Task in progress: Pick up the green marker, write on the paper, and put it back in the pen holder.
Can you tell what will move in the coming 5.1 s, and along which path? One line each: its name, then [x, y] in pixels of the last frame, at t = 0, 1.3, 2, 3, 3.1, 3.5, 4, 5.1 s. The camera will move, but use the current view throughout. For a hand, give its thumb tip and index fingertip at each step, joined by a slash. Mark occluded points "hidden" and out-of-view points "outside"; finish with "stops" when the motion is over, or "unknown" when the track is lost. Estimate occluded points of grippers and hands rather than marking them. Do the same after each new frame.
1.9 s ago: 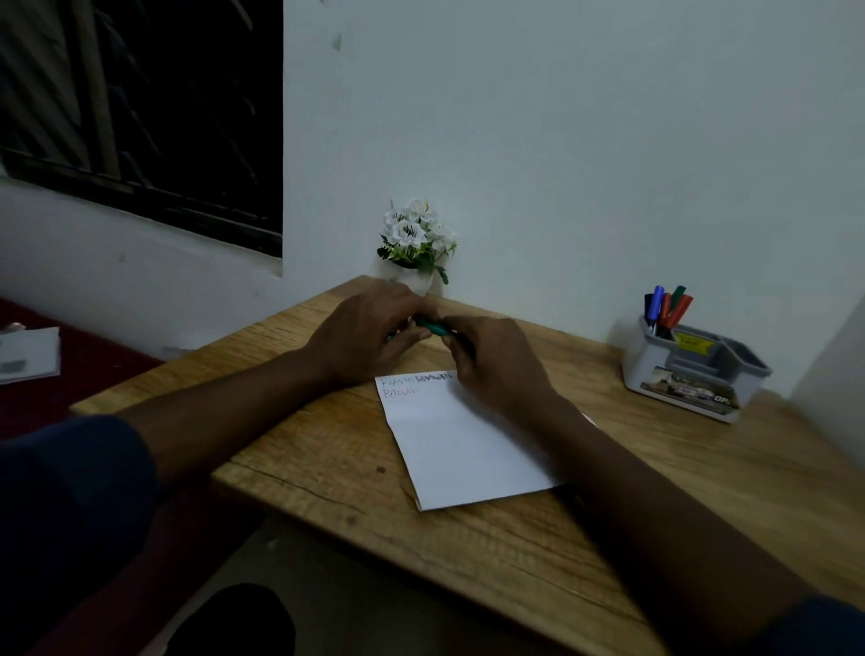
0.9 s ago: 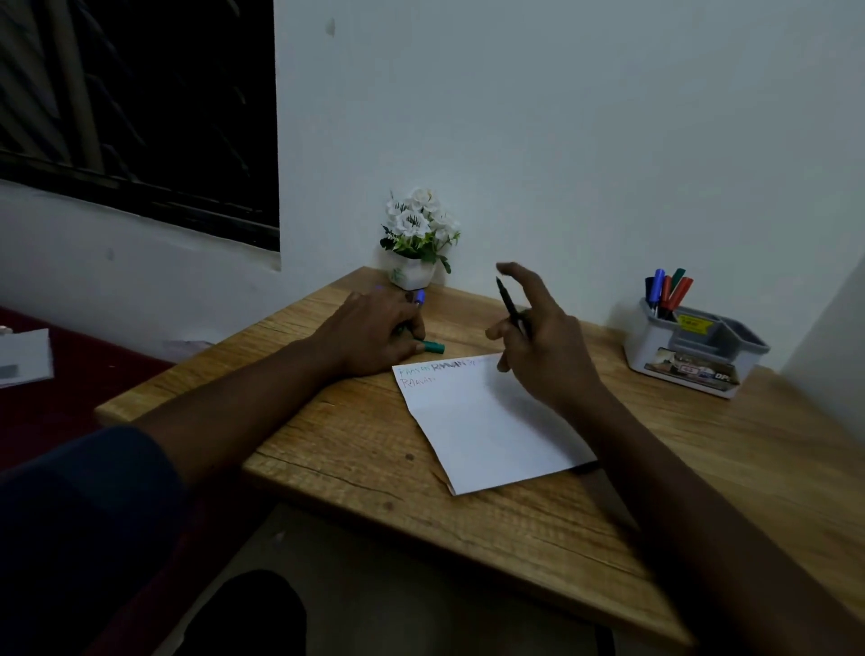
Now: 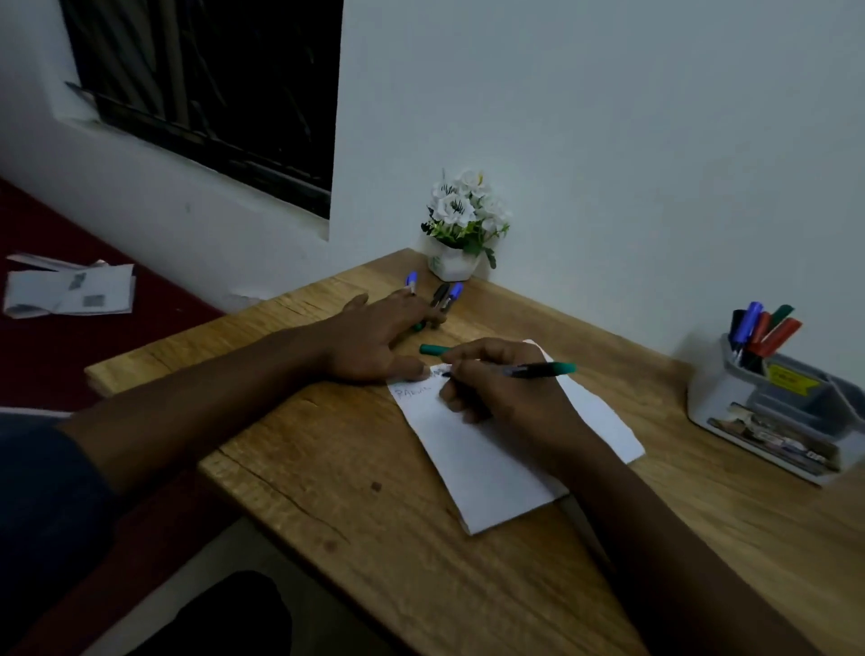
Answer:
green marker: [520, 371] [510, 357] [508, 357] [504, 356] [508, 358] [513, 353] [517, 351] [518, 343]
right hand: [459, 359]/[444, 363] [452, 377]/[461, 387] [458, 376]/[458, 386] [451, 374]/[452, 381] [456, 373]/[457, 382] [460, 369]/[463, 380] [460, 360]/[465, 376] [464, 356]/[469, 379]

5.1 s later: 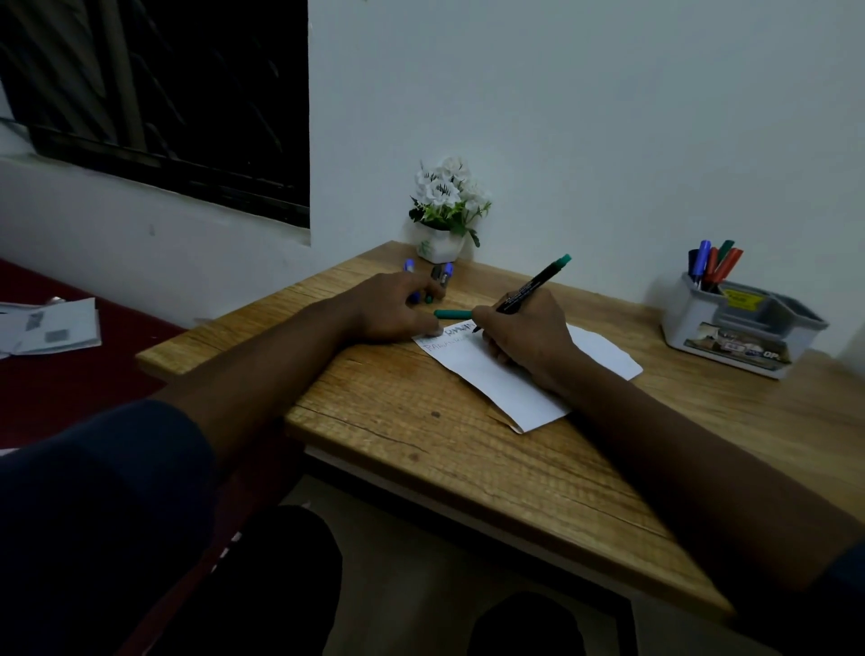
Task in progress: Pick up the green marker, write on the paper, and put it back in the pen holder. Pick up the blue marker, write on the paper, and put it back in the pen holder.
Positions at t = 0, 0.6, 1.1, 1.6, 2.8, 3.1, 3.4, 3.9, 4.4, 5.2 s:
green marker: [524, 292] [549, 292] [534, 300] [540, 292] [516, 291] [515, 288] [520, 293] [518, 295] [571, 269] [828, 249]
green marker cap: [453, 314] [453, 314] [456, 310] [448, 280] [448, 281] [447, 281] [462, 288] [461, 294] [573, 228] [857, 208]
left hand: [440, 326]/[444, 294] [446, 322]/[446, 295] [443, 311]/[448, 298] [422, 285]/[433, 275] [423, 282]/[434, 275] [418, 283]/[433, 277] [437, 289]/[444, 286] [440, 293]/[448, 292] [465, 329]/[471, 323] [467, 325]/[486, 323]
right hand: [478, 312]/[485, 331] [496, 305]/[495, 308] [510, 286]/[485, 289] [521, 283]/[503, 280] [512, 283]/[503, 283] [508, 281]/[500, 281] [487, 283]/[485, 286] [482, 286]/[486, 294] [609, 222]/[565, 240] [828, 255]/outside

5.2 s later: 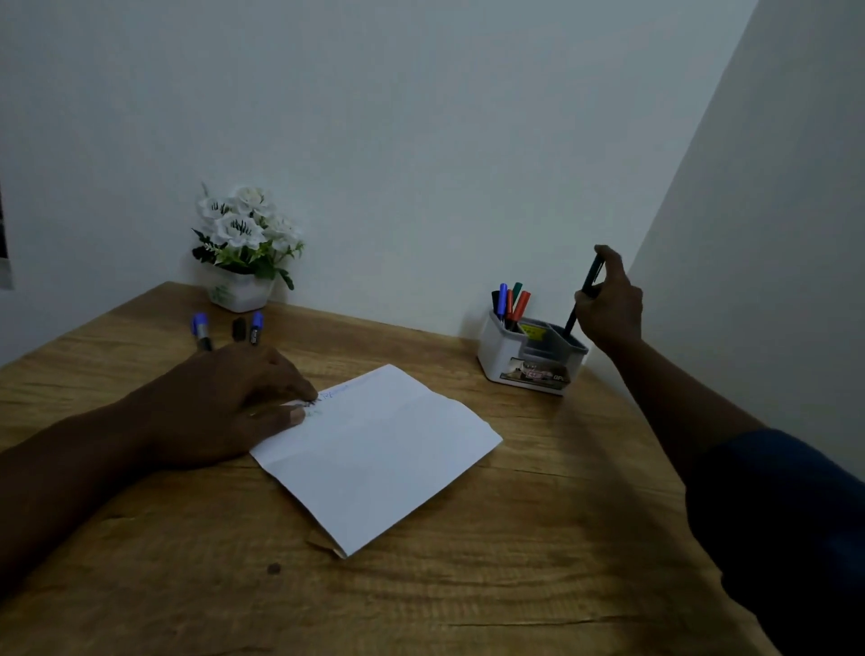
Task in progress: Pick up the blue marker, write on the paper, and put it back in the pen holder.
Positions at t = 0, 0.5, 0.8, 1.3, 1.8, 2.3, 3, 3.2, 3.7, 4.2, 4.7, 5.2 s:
green marker: [584, 295] [567, 307] [557, 313] stops
green marker cap: [596, 265] [571, 293] [558, 308] stops
slim blue marker: [255, 329] [255, 329] [255, 329] [255, 329] [254, 320] [330, 319] [297, 377] [333, 395] [326, 402] [319, 315] [366, 337] [352, 385]
blue marker cap: [257, 321] [257, 321] [257, 321] [257, 321] [252, 295] [321, 287] [290, 369] [270, 361] [283, 390] [265, 388] stops
left hand: [298, 410]/[319, 397] [301, 408]/[319, 396] [300, 408]/[321, 386] [299, 417]/[320, 379] [299, 417]/[319, 378] [300, 398]/[313, 361] [275, 370]/[282, 355] [256, 365]/[257, 348] [280, 380]/[257, 346] [284, 404]/[254, 334] [279, 400]/[256, 332] [287, 408]/[256, 341]
right hand: [582, 298]/[597, 253] [551, 298]/[585, 269] [437, 292]/[435, 276] [264, 317]/[273, 319] [258, 313]/[274, 308] [342, 310]/[328, 304] [310, 374]/[299, 355] [320, 400]/[323, 379] [314, 410]/[317, 396] [359, 368]/[320, 345] [352, 356]/[321, 365] [321, 397]/[317, 402]

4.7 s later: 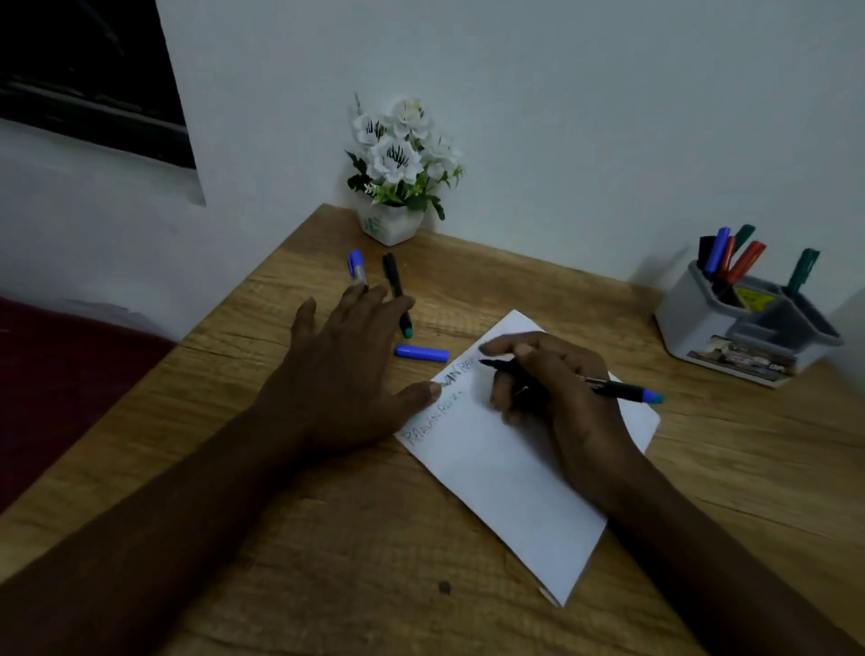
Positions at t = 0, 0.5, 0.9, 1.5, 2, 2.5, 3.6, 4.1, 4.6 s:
slim blue marker: [574, 381] [546, 393] [541, 369] [539, 369] [548, 363] [546, 359] [551, 352] [557, 353] [560, 351]
left hand: [440, 383]/[413, 291] [447, 390]/[413, 301] [449, 387]/[415, 300] [447, 385]/[419, 304] stops
right hand: [522, 341]/[486, 349] [482, 384]/[479, 390] [481, 376]/[487, 391] [484, 375]/[490, 393] [488, 365]/[498, 386] [490, 363]/[495, 377] [495, 356]/[500, 369] [502, 356]/[501, 370] [508, 352]/[506, 366]

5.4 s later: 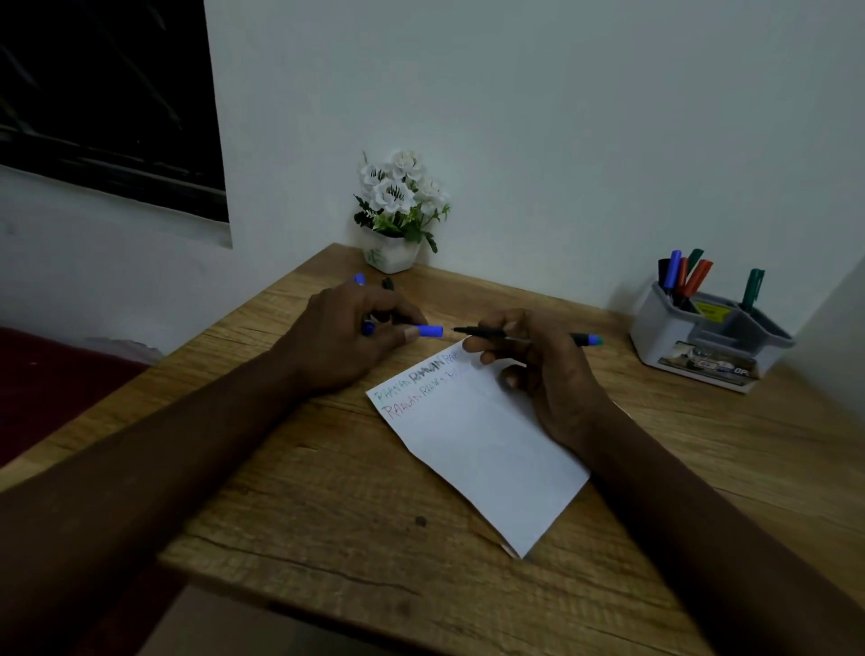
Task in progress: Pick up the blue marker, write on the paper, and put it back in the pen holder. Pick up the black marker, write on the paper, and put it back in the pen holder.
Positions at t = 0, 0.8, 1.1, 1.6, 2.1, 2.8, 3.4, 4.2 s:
slim blue marker: [528, 335] [509, 338] [513, 336] [536, 330] [806, 256] [758, 300] stops
blue marker cap: [424, 331] [452, 344] [458, 341] [515, 291] outside [760, 297] stops
black marker with green end: [389, 285] [389, 285] [389, 285] [389, 285] [389, 285] [389, 285] [389, 285] [415, 306]
folded white paper: [491, 440] [491, 440] [491, 440] [491, 440] [503, 444] [502, 449] [518, 479] [487, 475]
left hand: [416, 329]/[428, 317] [435, 342]/[447, 340] [443, 339]/[453, 335] [445, 382]/[448, 360] [452, 380]/[459, 356] [455, 380]/[461, 354] [456, 402]/[460, 347] [460, 399]/[464, 342]
right hand: [510, 326]/[483, 325] [475, 327]/[479, 351] [477, 326]/[480, 348] [566, 298]/[511, 301] [804, 257]/[835, 220] [740, 297]/[773, 290] [503, 282]/[498, 279] [416, 301]/[442, 289]

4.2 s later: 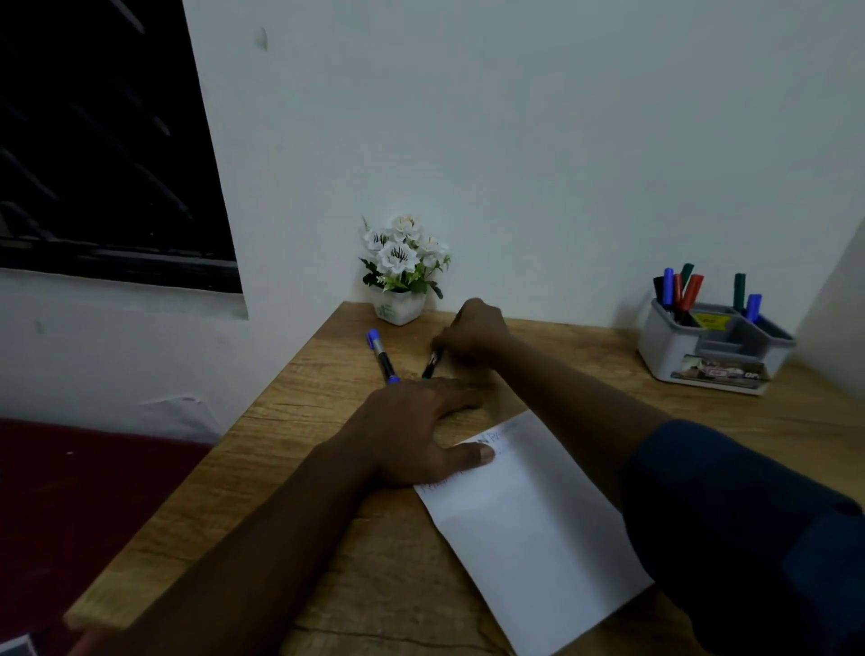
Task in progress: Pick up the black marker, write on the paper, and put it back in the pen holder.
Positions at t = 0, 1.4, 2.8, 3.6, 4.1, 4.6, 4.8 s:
black marker with green end: [434, 360] [509, 414] [564, 414] [560, 416] [533, 397] stops
black marker cap: hidden [469, 388] [449, 409] stops
left hand: [492, 446]/[485, 387] [464, 394]/[475, 378] [477, 433]/[466, 371] [476, 438]/[462, 374] [476, 438]/[461, 380] stops
right hand: [431, 349]/[453, 334] [486, 396]/[475, 381] [539, 383]/[526, 361] [517, 412]/[510, 409] [508, 416]/[511, 425] stops

